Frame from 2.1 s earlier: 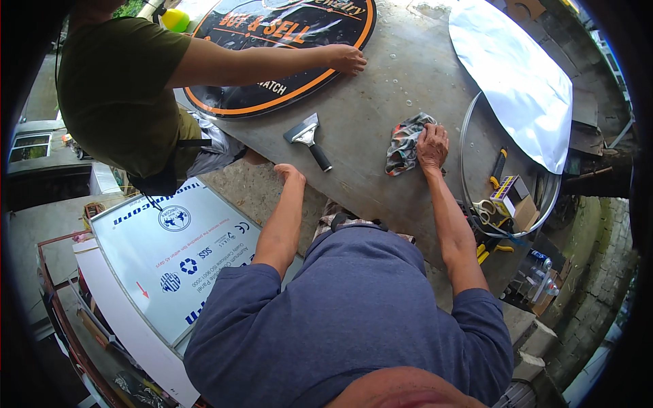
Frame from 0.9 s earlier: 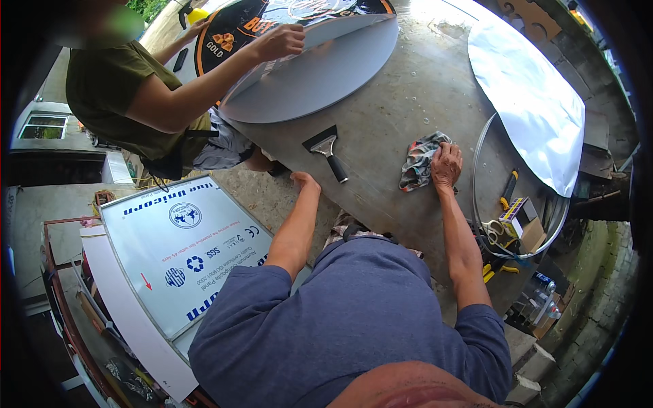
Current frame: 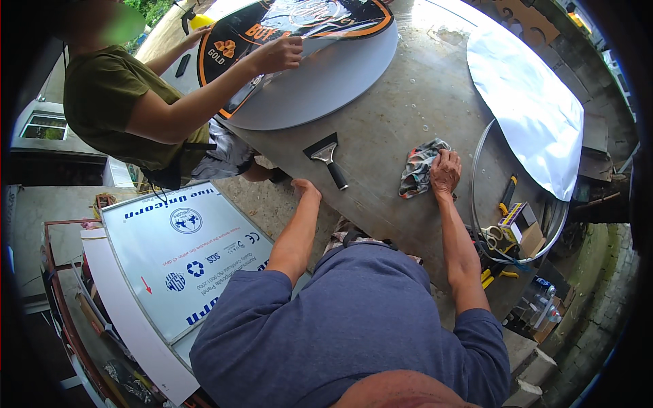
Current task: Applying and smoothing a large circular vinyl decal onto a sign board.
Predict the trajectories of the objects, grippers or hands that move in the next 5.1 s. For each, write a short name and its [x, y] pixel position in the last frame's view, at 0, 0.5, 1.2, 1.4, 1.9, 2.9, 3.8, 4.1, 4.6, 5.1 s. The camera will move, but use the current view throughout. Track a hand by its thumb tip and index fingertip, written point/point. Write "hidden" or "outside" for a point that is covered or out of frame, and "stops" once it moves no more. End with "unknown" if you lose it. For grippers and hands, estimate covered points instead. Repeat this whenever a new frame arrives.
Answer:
round black and orange vinyl decal: [286, 29] [286, 29] [286, 29] [286, 29] [278, 16] [283, 22] [274, 25] [274, 23] [278, 32] [281, 35]
left hand: [291, 180]/[295, 181] [291, 180]/[296, 179] [299, 183]/[302, 184] [296, 184]/[299, 187] [313, 163]/[318, 165] [341, 144]/[346, 149] [312, 98]/[321, 106] [316, 97]/[321, 103] [319, 107]/[324, 112] [324, 110]/[327, 115]
right hand: [439, 155]/[442, 152] [438, 155]/[440, 152] [411, 55]/[409, 65] [385, 10]/[381, 27] [382, 11]/[385, 13] [386, 13]/[388, 15] [388, 13]/[391, 16] [388, 18]/[391, 22] stops

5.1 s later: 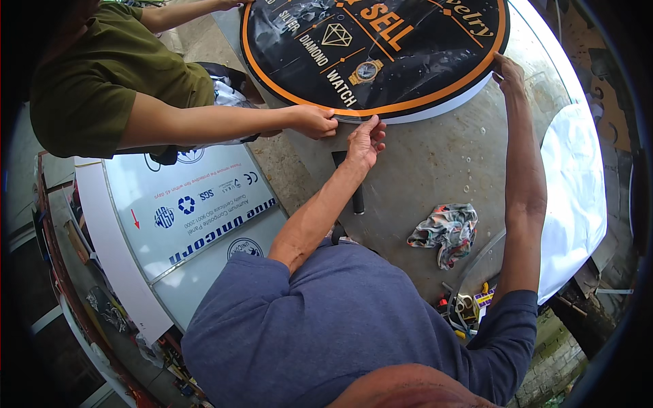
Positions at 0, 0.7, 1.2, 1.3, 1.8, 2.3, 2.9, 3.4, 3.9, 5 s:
round black and orange vinyl decal: [365, 14] [367, 23] [369, 35] [367, 36] [367, 36] [371, 37] [371, 35] [371, 44] [371, 7] [374, 6]
left hand: [376, 117]/[377, 122] [377, 118]/[378, 123] [384, 132]/[385, 135] [389, 142]/[387, 141] [349, 95]/[346, 84] [325, 81]/[337, 72] [326, 87]/[341, 79] [329, 98]/[347, 87] [350, 121]/[353, 95] [352, 121]/[353, 95]
right hand: [493, 51]/[493, 54] [492, 53]/[493, 56] [489, 55]/[490, 57] [488, 55]/[490, 57] [488, 55]/[490, 58] [487, 58]/[490, 59] [486, 62]/[489, 62] [485, 65]/[487, 65] [480, 69]/[485, 71] [482, 77]/[486, 77]

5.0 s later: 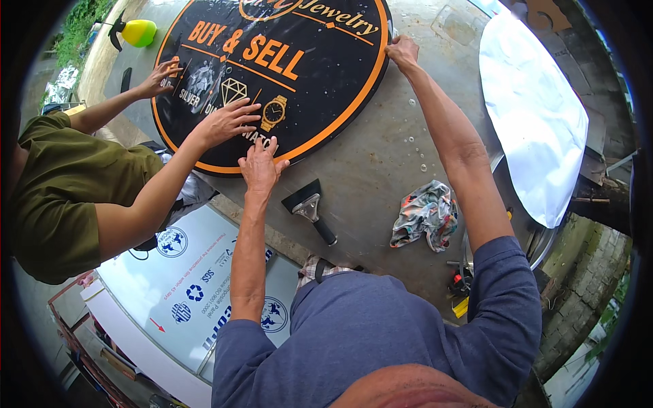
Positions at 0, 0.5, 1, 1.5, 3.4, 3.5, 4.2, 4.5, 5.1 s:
round black and orange vinyl decal: [245, 47] [238, 44] [238, 47] [235, 55] stops
left hand: [285, 163]/[274, 138] [285, 165]/[273, 139] [287, 167]/[273, 141] [272, 169]/[256, 156] [263, 187]/[245, 171] [264, 187]/[245, 172] [233, 173]/[222, 169] [233, 171]/[222, 165] [237, 172]/[233, 165]
right hand: [387, 48]/[392, 45] [320, 83]/[313, 64] [297, 106]/[288, 92] [396, 91]/[398, 80] [418, 197]/[419, 187] stops

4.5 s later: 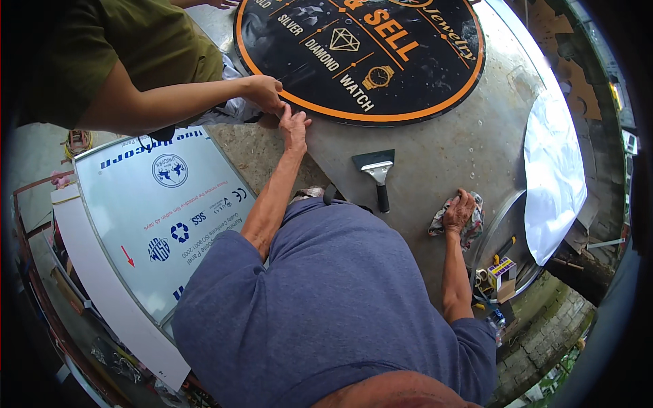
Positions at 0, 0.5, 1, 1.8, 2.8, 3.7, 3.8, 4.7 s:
left hand: [303, 113]/[288, 104] [303, 117]/[297, 109] [284, 111]/[273, 103] [276, 106]/[264, 100] [261, 102]/[261, 98] [278, 99]/[276, 98] [319, 114]/[329, 119] [289, 105]/[280, 100]

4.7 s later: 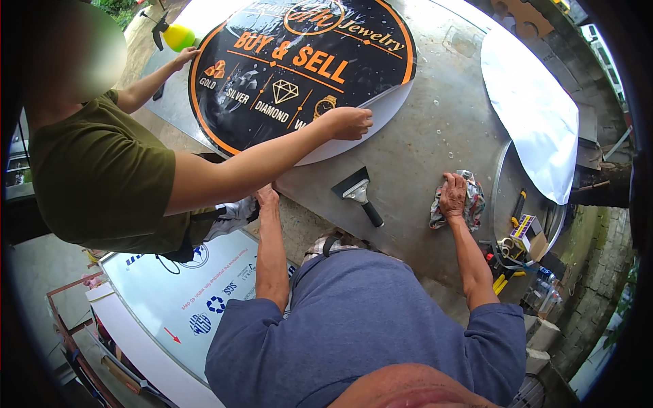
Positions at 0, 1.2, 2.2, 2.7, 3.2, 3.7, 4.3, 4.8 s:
left hand: [262, 163]/[255, 161] [271, 173]/[273, 172] [258, 160]/[283, 156] [266, 155]/[274, 156] [295, 139]/[306, 138] [296, 148]/[309, 145] [299, 151]/[313, 145] [316, 147]/[324, 144]
right hand: [447, 184]/[447, 174] [432, 67]/[422, 79] [385, 0]/[389, 3] outside [394, 6]/[398, 10] [402, 20]/[405, 24] [409, 30]/[411, 34] [411, 32]/[414, 36]

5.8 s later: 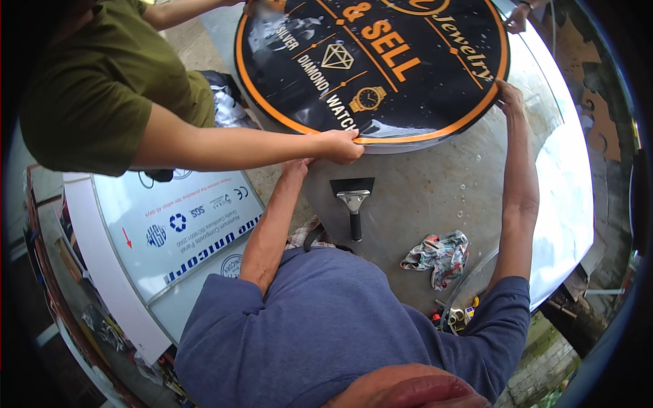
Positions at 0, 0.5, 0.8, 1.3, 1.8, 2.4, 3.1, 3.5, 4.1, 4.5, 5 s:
round black and orange vinyl decal: [363, 24] [358, 23] [360, 24] [359, 29] [350, 25] [357, 25] [358, 25] [359, 26] [361, 29] stops
left hand: [302, 139]/[315, 140] [305, 137]/[310, 136] [304, 141]/[311, 145] [339, 140]/[341, 142] [308, 139]/[317, 140] [305, 149]/[308, 138] [308, 145]/[303, 139] [307, 139]/[304, 139] [304, 141]/[303, 142] [424, 145]/[426, 149] [418, 156]/[418, 155]
right hand: [492, 76]/[491, 78] [485, 78]/[486, 82] [482, 79]/[482, 84] [480, 86]/[481, 92] [482, 85]/[483, 91] [483, 86]/[483, 92] [483, 87]/[484, 92] [482, 89]/[483, 93] [481, 89]/[481, 94] [481, 86]/[481, 90] [480, 89]/[480, 96]

